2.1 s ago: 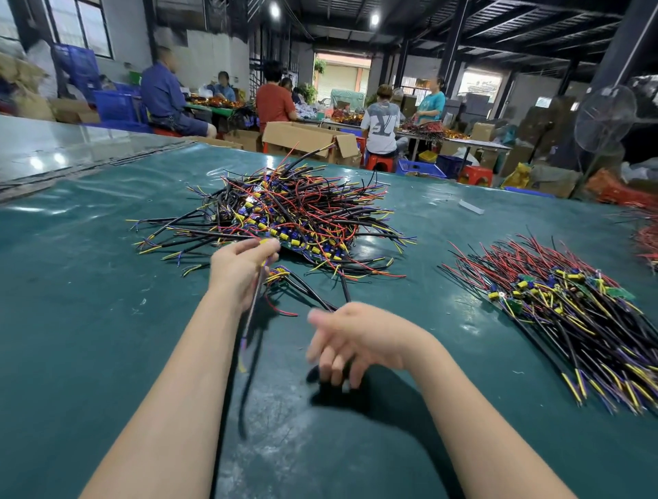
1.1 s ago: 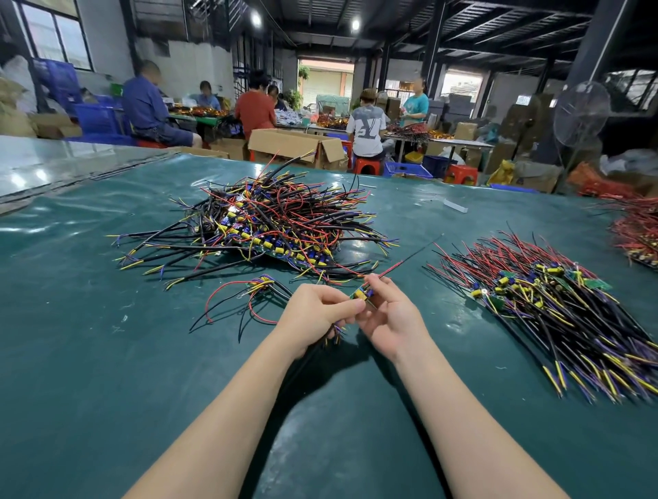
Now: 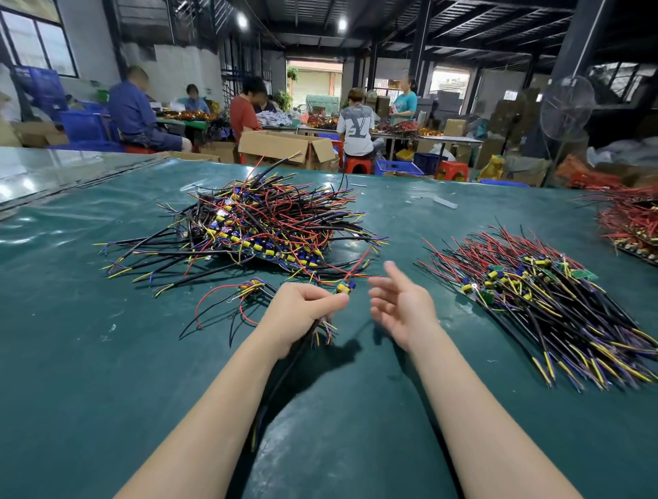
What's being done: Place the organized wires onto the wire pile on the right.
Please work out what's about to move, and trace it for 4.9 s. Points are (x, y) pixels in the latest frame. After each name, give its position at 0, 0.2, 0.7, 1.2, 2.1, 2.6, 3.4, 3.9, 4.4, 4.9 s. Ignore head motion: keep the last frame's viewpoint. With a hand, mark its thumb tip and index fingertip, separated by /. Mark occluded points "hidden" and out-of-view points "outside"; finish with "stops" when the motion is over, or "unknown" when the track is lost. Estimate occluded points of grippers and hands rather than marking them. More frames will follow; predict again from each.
small circuit board with red, black and yellow wires: (344, 288) (342, 281) (367, 274) (370, 270) (348, 272) (368, 264) (421, 266) (428, 268) stops
left hand: (349, 295)/(340, 314) (344, 288)/(334, 315) (347, 299)/(356, 308) (359, 307)/(365, 303) (344, 292)/(346, 298) (355, 290)/(365, 303) (352, 340)/(353, 346) (362, 339)/(365, 347) (367, 320)/(375, 334) (374, 324)/(375, 339)
right hand: (384, 261)/(369, 281) (327, 282)/(337, 289) (352, 273)/(359, 281) (357, 265)/(361, 274) (342, 270)/(344, 282) (354, 269)/(360, 281) (414, 271)/(414, 283) (419, 272)/(418, 284) stops

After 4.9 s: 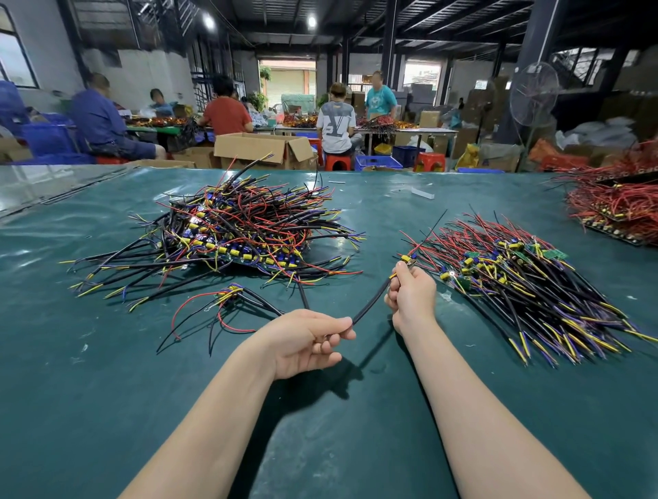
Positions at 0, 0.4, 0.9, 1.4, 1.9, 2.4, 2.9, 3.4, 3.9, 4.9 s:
small circuit board with red, black and yellow wires: (405, 259) (409, 261) (407, 263) (404, 263) (410, 261) (412, 261) (409, 260) (412, 261) (411, 258) (314, 272)
left hand: (352, 321)/(353, 336) (354, 321)/(359, 335) (360, 339)/(365, 350) (364, 346)/(368, 357) (356, 343)/(354, 359) (353, 351)/(361, 365) (363, 319)/(374, 333) (364, 305)/(361, 322) (363, 289)/(351, 323) (303, 272)/(317, 287)
right hand: (398, 263)/(396, 275) (403, 266)/(400, 276) (402, 268)/(400, 279) (399, 268)/(396, 277) (402, 265)/(403, 274) (403, 266)/(402, 274) (401, 265)/(400, 274) (402, 265)/(402, 273) (403, 261)/(399, 270) (311, 278)/(315, 287)

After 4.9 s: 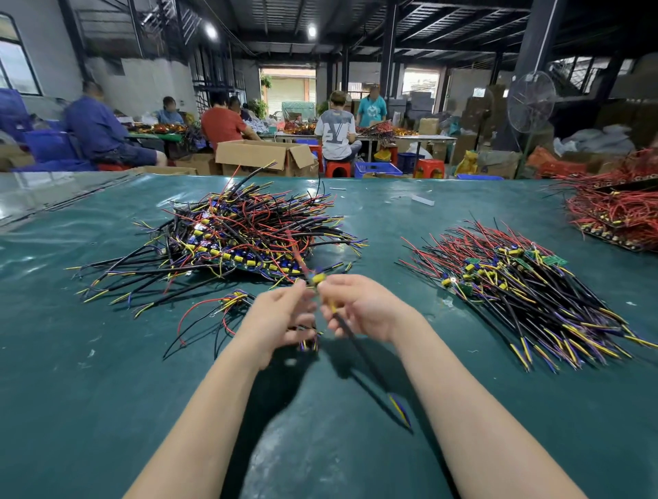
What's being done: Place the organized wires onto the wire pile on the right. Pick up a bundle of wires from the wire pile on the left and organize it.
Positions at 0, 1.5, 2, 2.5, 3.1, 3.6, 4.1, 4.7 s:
small circuit board with red, black and yellow wires: (318, 280) (277, 317) (290, 314) (384, 233) hidden hidden hidden hidden
small circuit board with red, black and yellow wires: (239, 296) (239, 296) (239, 296) (239, 296) (246, 300) (273, 307) (299, 291) (326, 297)
small circuit board with red, black and yellow wires: (229, 302) (229, 302) (229, 302) (229, 302) (251, 307) (268, 311) (296, 299) (316, 306)
left hand: (306, 279)/(321, 294) (149, 273)/(127, 280) (160, 275)/(149, 283) (204, 280)/(204, 273) (259, 307)/(258, 295) (281, 314)/(272, 293) (294, 294)/(294, 280) (323, 307)/(321, 302)
right hand: (314, 285)/(319, 294) (319, 331)/(324, 333) (328, 316)/(327, 322) (411, 251)/(412, 266) (424, 269)/(421, 262) (320, 311)/(319, 316) (339, 304)/(321, 291) (326, 305)/(316, 301)

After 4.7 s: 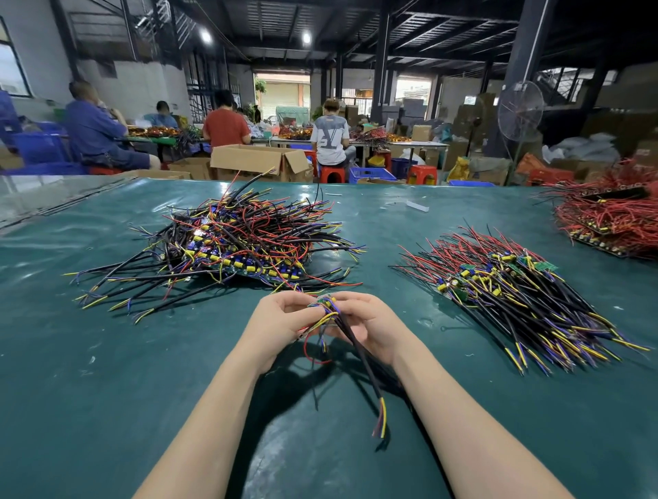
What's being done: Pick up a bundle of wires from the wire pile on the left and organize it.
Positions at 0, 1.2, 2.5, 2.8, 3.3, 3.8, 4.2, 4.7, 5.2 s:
small circuit board with red, black and yellow wires: (327, 303) (352, 288) (316, 309) (308, 310) (293, 317) (316, 321) (319, 308) (326, 316) (311, 320)
small circuit board with red, black and yellow wires: (318, 312) (258, 320) (236, 320) stops
left hand: (323, 312)/(322, 308) (261, 303)/(264, 292) (305, 299)/(318, 296) (299, 294)/(303, 299) (288, 294)/(286, 295) (315, 310)/(323, 302) (319, 318)/(317, 298) (320, 325)/(321, 308) (320, 309)/(324, 313)
right hand: (326, 311)/(316, 307) (356, 285)/(362, 282) (317, 313)/(320, 310) (322, 310)/(318, 317) (315, 340)/(290, 338) (334, 323)/(313, 303) (340, 316)/(321, 292) (330, 302)/(339, 306) (325, 303)/(325, 303)

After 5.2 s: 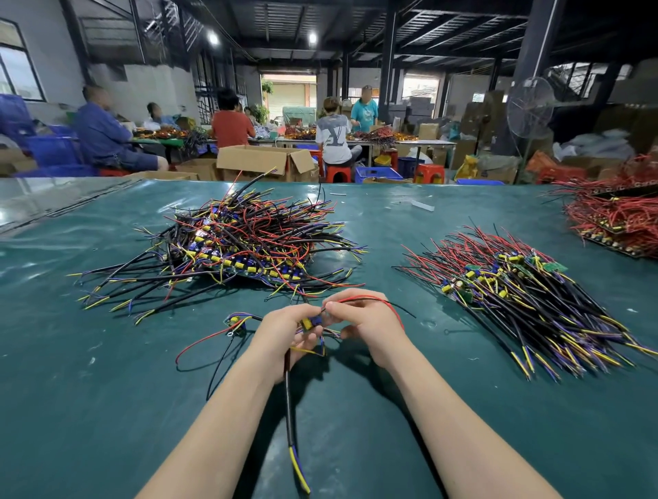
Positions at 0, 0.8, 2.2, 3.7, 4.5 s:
small circuit board with red, black and yellow wires: (311, 323) (309, 334) (288, 309) (293, 316) (318, 328)
left hand: (319, 311)/(323, 316) (320, 323)/(325, 331) (300, 292)/(296, 305) (302, 307)/(303, 307) (324, 318)/(320, 317)
right hand: (325, 306)/(324, 306) (326, 319)/(334, 320) (341, 302)/(347, 307) (393, 270)/(379, 282) (318, 305)/(321, 311)

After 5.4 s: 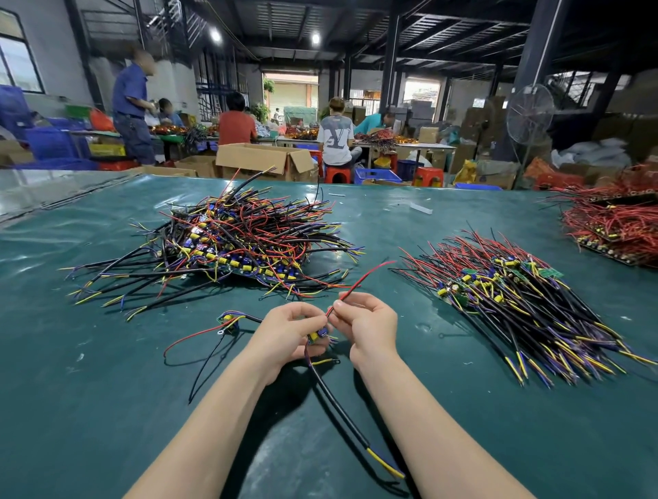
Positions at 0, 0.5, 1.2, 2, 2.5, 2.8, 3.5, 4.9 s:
small circuit board with red, black and yellow wires: (318, 334) (315, 335) (314, 333) (321, 340) (317, 333) (322, 337) (325, 344) (327, 344)
left hand: (327, 319)/(328, 321) (324, 317)/(328, 324) (316, 316)/(324, 327) (322, 324)/(330, 328) (327, 317)/(343, 326) (330, 324)/(345, 330) (334, 327)/(347, 335) (338, 330)/(351, 338)
right hand: (331, 305)/(338, 299) (331, 304)/(336, 297) (338, 299)/(345, 293) (351, 296)/(358, 289) (361, 293)/(364, 286) (372, 287)/(378, 282) (384, 284)/(383, 281) (391, 285)/(392, 283)

